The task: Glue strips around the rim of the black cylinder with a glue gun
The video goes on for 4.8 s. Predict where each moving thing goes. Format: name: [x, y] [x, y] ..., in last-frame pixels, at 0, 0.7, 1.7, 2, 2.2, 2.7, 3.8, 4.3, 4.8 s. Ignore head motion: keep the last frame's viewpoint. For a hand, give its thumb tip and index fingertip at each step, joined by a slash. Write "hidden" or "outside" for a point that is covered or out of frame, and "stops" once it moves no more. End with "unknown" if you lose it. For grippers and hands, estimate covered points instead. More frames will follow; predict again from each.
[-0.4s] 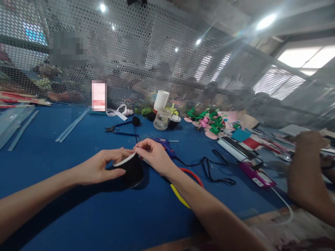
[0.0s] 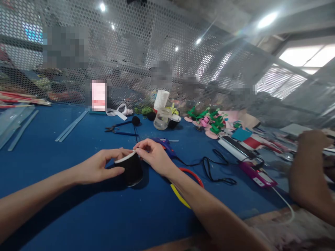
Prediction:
black cylinder cup with white rim: [131, 169] [128, 173] [132, 167] [133, 166] [133, 165] [132, 165] [128, 160] stops
blue hot glue gun: [165, 144] [165, 144] [165, 144] [165, 144] [165, 144] [165, 144] [161, 142] [157, 155] [153, 161]
left hand: [126, 169]/[119, 171] [130, 167]/[122, 173] [127, 159]/[125, 163] [126, 160]/[124, 163] [127, 159]/[124, 163] [125, 159]/[124, 161] [122, 154]/[120, 157] [123, 153]/[122, 158] [124, 154]/[124, 158]
right hand: [136, 149]/[140, 151] [135, 158]/[137, 161] [148, 147]/[142, 147] unknown

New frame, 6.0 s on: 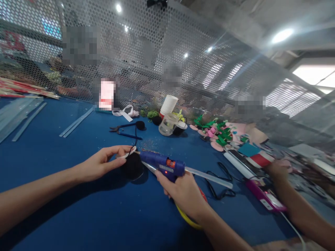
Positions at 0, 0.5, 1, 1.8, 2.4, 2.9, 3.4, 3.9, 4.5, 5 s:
blue hot glue gun: [164, 165] [164, 165] [161, 169] [165, 162] [165, 160] [165, 159] [166, 162] [167, 160] [161, 169] [167, 156]
right hand: [157, 173]/[155, 178] [155, 176]/[154, 178] [153, 178]/[154, 181] [157, 168]/[161, 178] [157, 165]/[161, 175] [158, 165]/[162, 176] [158, 168]/[163, 180] [159, 167]/[163, 177] [154, 177]/[157, 186] [160, 164]/[163, 174]

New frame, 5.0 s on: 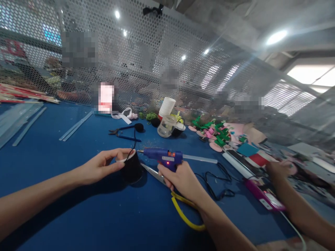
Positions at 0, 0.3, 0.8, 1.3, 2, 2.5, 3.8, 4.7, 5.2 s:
black cylinder cup with white rim: [132, 167] [131, 168] [134, 172] [135, 172] [135, 179] [133, 176] [131, 180] [130, 178] [129, 181]
blue hot glue gun: [165, 158] [171, 144] [161, 145] [172, 154] stops
black yarn strand: [135, 142] [135, 142] [135, 142] [135, 142] [141, 153] [144, 155] [138, 148] [140, 150] [135, 151]
left hand: [128, 162]/[119, 168] [126, 162]/[119, 169] [126, 172]/[124, 177] [128, 172]/[126, 176] [130, 175]/[127, 180] [129, 164]/[124, 170] [126, 168]/[122, 173] [127, 172]/[126, 175] [132, 169]/[128, 174]
right hand: [158, 166]/[162, 176] [165, 148]/[166, 155] [161, 144]/[163, 153] [138, 144]/[137, 150] [140, 147]/[137, 149] [147, 149]/[148, 152] [138, 156]/[136, 159] [139, 158]/[138, 161] [135, 163]/[134, 170]

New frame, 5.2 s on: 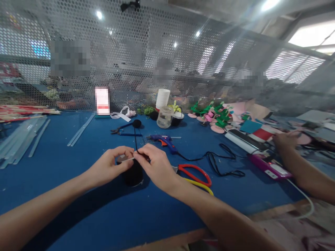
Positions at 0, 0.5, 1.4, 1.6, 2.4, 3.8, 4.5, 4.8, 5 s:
black cylinder cup with white rim: [133, 171] [136, 162] [133, 158] stops
blue hot glue gun: [165, 142] [165, 142] [162, 136] [155, 146] [150, 155] [153, 153] [157, 147] [157, 144] [157, 144]
black yarn strand: [136, 144] [128, 138] stops
left hand: [134, 160]/[131, 164] [132, 155]/[128, 159] [129, 153]/[124, 157] [128, 151]/[123, 155] [127, 152]/[123, 156] stops
right hand: [136, 154]/[136, 160] [158, 134]/[156, 136] [157, 145]/[158, 146] [150, 155]/[154, 160] [148, 160]/[152, 166] [150, 161]/[159, 172] [152, 154]/[160, 165] stops

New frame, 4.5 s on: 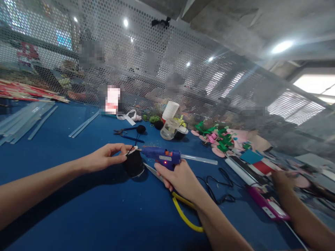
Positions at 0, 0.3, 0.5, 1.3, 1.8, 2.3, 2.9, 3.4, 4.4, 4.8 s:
black cylinder cup with white rim: [134, 162] [134, 162] [134, 162] [134, 163] [134, 163] [134, 164] [135, 162] [134, 162] [137, 166] [137, 170]
blue hot glue gun: [163, 157] [163, 154] [164, 154] [163, 158] [159, 162] [157, 163] [164, 156] [163, 153] [159, 152] [174, 152]
black yarn strand: [136, 142] [136, 142] [136, 142] [136, 142] [136, 142] [136, 142] [136, 142] [136, 142] [136, 142] [140, 148]
left hand: [130, 156]/[125, 159] [131, 156]/[124, 160] [130, 156]/[124, 159] [131, 157]/[124, 159] [131, 156]/[124, 160] [131, 156]/[124, 159] [131, 157]/[124, 159] [130, 157]/[124, 160] [130, 166]/[127, 169] [132, 168]/[127, 174]
right hand: [155, 162]/[161, 176] [156, 162]/[161, 174] [156, 162]/[161, 174] [155, 165]/[161, 177] [152, 169]/[156, 182] [149, 170]/[154, 182] [156, 164]/[161, 177] [157, 161]/[161, 172] [161, 149]/[165, 158] [135, 152]/[133, 160]

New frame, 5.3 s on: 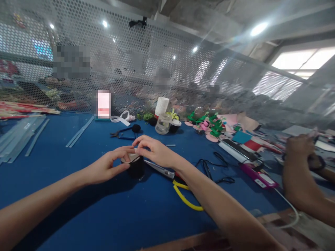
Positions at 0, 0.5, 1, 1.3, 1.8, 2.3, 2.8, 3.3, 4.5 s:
black cylinder cup with white rim: [136, 166] [136, 166] [136, 170] [135, 169] [138, 170] [139, 173] [138, 170] stops
black yarn strand: [138, 155] [142, 147] [148, 149] [148, 150] [147, 150] [148, 144] [149, 143] [143, 145] [135, 142]
left hand: [129, 164]/[127, 168] [129, 165]/[128, 169] [131, 161]/[127, 166] [131, 159]/[127, 164] [132, 159]/[128, 165] [130, 161]/[129, 166] [130, 157]/[130, 161] [135, 167]/[137, 162] [139, 158]/[135, 162]
right hand: [136, 149]/[139, 155] [142, 142]/[139, 155] [153, 139]/[152, 145] [152, 141]/[153, 148] [149, 144]/[150, 152] [145, 147]/[146, 153] [146, 148]/[150, 153] [143, 153]/[147, 158] [146, 146]/[144, 147]

